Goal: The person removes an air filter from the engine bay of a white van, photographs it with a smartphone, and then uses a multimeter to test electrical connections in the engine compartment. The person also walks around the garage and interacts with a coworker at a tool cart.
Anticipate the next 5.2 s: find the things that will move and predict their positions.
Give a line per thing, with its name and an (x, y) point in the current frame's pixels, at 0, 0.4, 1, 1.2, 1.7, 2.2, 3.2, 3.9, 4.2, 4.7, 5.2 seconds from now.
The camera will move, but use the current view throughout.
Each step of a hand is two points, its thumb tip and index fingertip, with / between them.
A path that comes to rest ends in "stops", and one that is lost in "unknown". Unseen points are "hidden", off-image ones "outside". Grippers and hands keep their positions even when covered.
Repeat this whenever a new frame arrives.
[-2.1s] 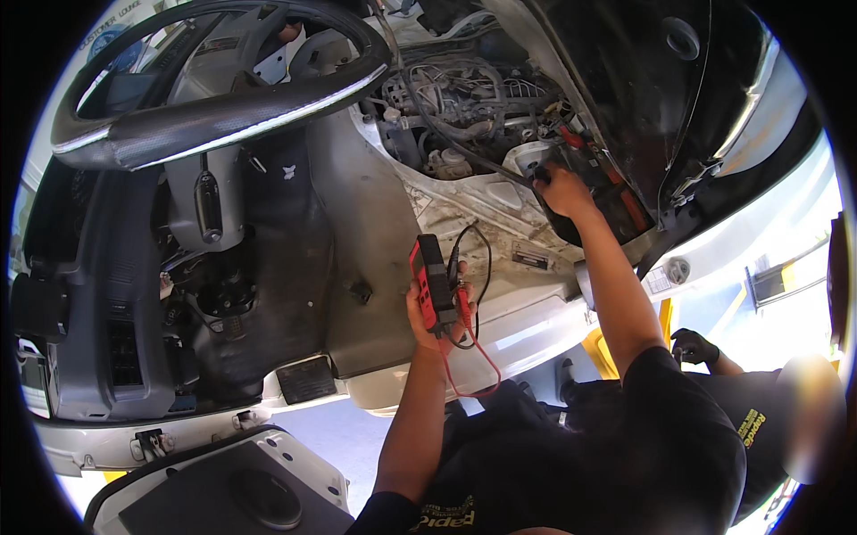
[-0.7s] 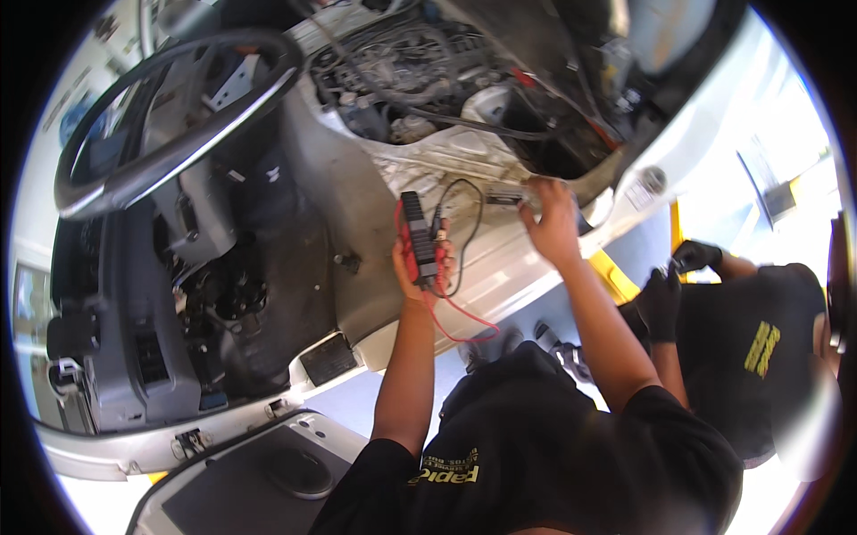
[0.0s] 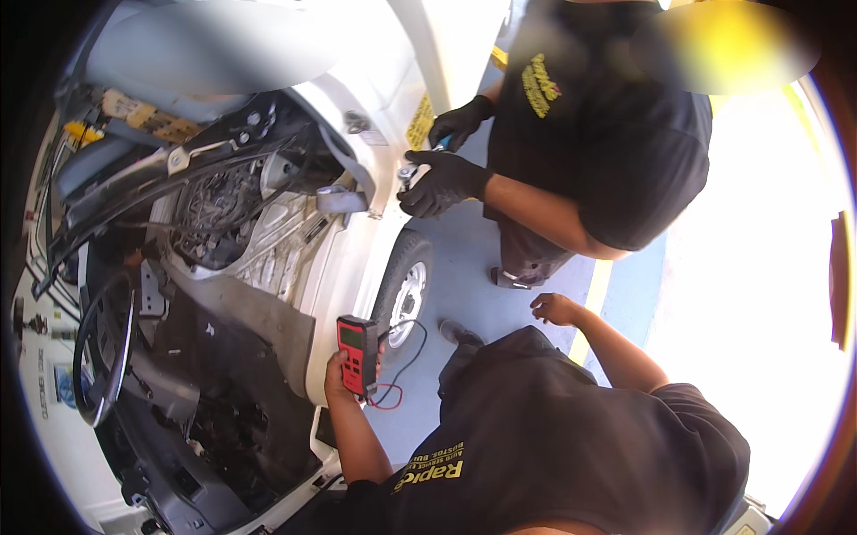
red multimeter with test leads: (356, 354) (434, 375) (540, 368) (564, 354) (628, 339) (704, 365) (727, 383) (717, 471) outside outside outside
left hand: (340, 352)/(369, 341) (436, 366)/(437, 373) (541, 357)/(540, 366) (563, 344)/(564, 351) (632, 333)/(625, 337) (703, 366)/(701, 363) (727, 389)/(722, 384) (710, 477)/(710, 469) outside/(650, 533) outside outside
right hand: (536, 316)/(536, 310) (602, 321)/(601, 324) (655, 273)/(652, 277) (678, 253)/(675, 256) (658, 207)/(657, 209) (634, 237)/(632, 237) (615, 361)/(617, 353) (679, 425)/(675, 418) (611, 508)/(608, 501) (586, 526)/(585, 517) outside

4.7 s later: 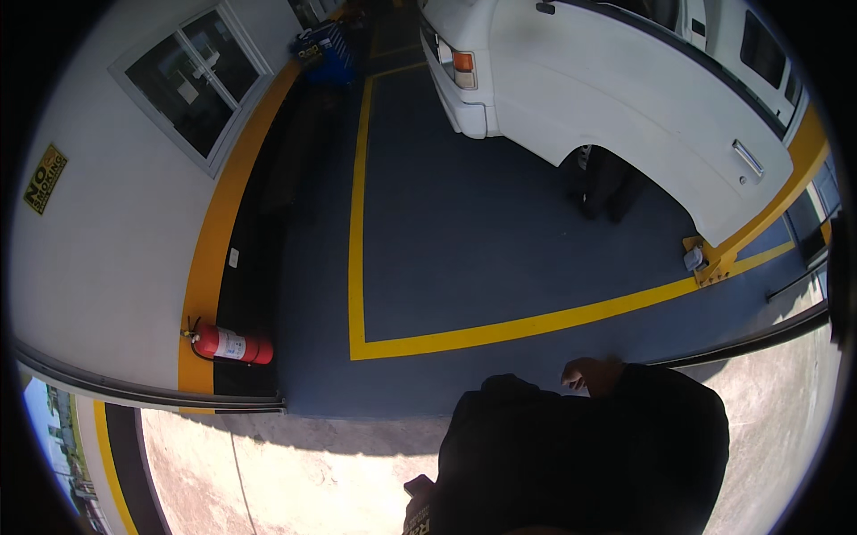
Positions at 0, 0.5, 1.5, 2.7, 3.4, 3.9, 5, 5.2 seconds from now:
red multimeter with test leads: (419, 487) (317, 358) (286, 186) (329, 81) (349, 67) (339, 35) (315, 34) (315, 34)
left hand: (418, 468)/(423, 470) (328, 354)/(333, 361) (286, 189)/(287, 196) (330, 82)/(328, 88) (351, 68)/(349, 73) (339, 35)/(337, 41) (312, 35)/(312, 42) (313, 34)/(309, 41)
right hand: (560, 380)/(561, 377) (398, 215)/(405, 221) (305, 96)/(309, 101) (400, 84)/(400, 86) (409, 36)/(410, 39) (403, 32)/(404, 35) (372, 26)/(372, 28) (367, 28)/(370, 30)

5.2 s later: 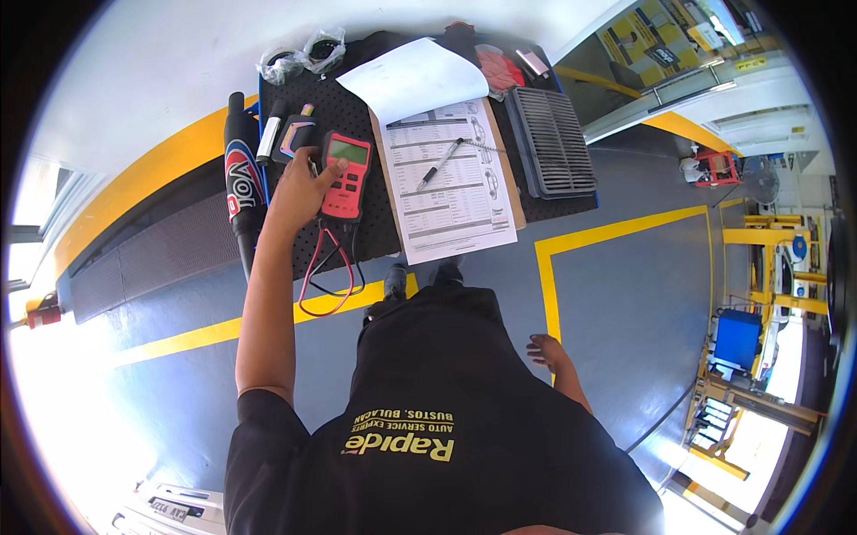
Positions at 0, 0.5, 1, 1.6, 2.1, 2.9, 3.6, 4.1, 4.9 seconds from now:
white top sheet of clipboard paper: (412, 80) (412, 80) (412, 80) (414, 77) (428, 73) (447, 155) (440, 165) stops
black and silver pen: (441, 163) (441, 163) (441, 163) (441, 163) (426, 166) (572, 192) (522, 182) (524, 203) (524, 203)
left hand: (344, 159)/(312, 150) (284, 195)/(281, 186) (246, 194)/(258, 197) (345, 77)/(329, 79) (369, 97)/(337, 83) (388, 209)/(388, 209) (469, 283)/(468, 283) (463, 385)/(459, 384) (522, 399)/(520, 398)
right hand: (534, 337)/(530, 338) (547, 292)/(542, 292) (616, 194)/(611, 196) (538, 147)/(532, 138) (445, 146)/(434, 136) (576, 191)/(557, 184) (517, 222)/(513, 203) (535, 232)/(535, 223) (617, 246)/(611, 238)

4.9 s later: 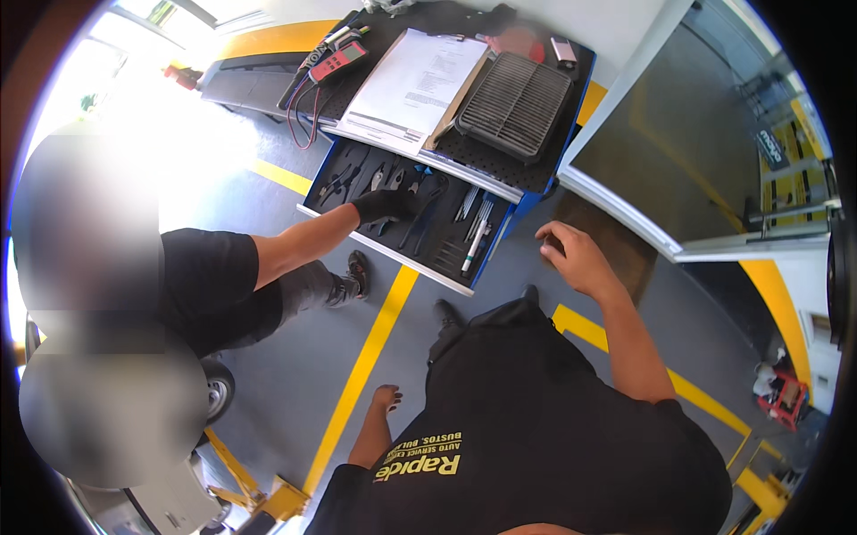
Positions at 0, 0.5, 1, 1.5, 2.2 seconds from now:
left hand: (398, 386)/(401, 388) (457, 360)/(457, 358) (457, 342)/(456, 344) (465, 365)/(461, 367) (353, 341)/(356, 343)
right hand: (542, 247)/(545, 239) (597, 143)/(592, 138) (547, 62)/(543, 61) (514, 41)/(514, 43) (489, 50)/(495, 48)

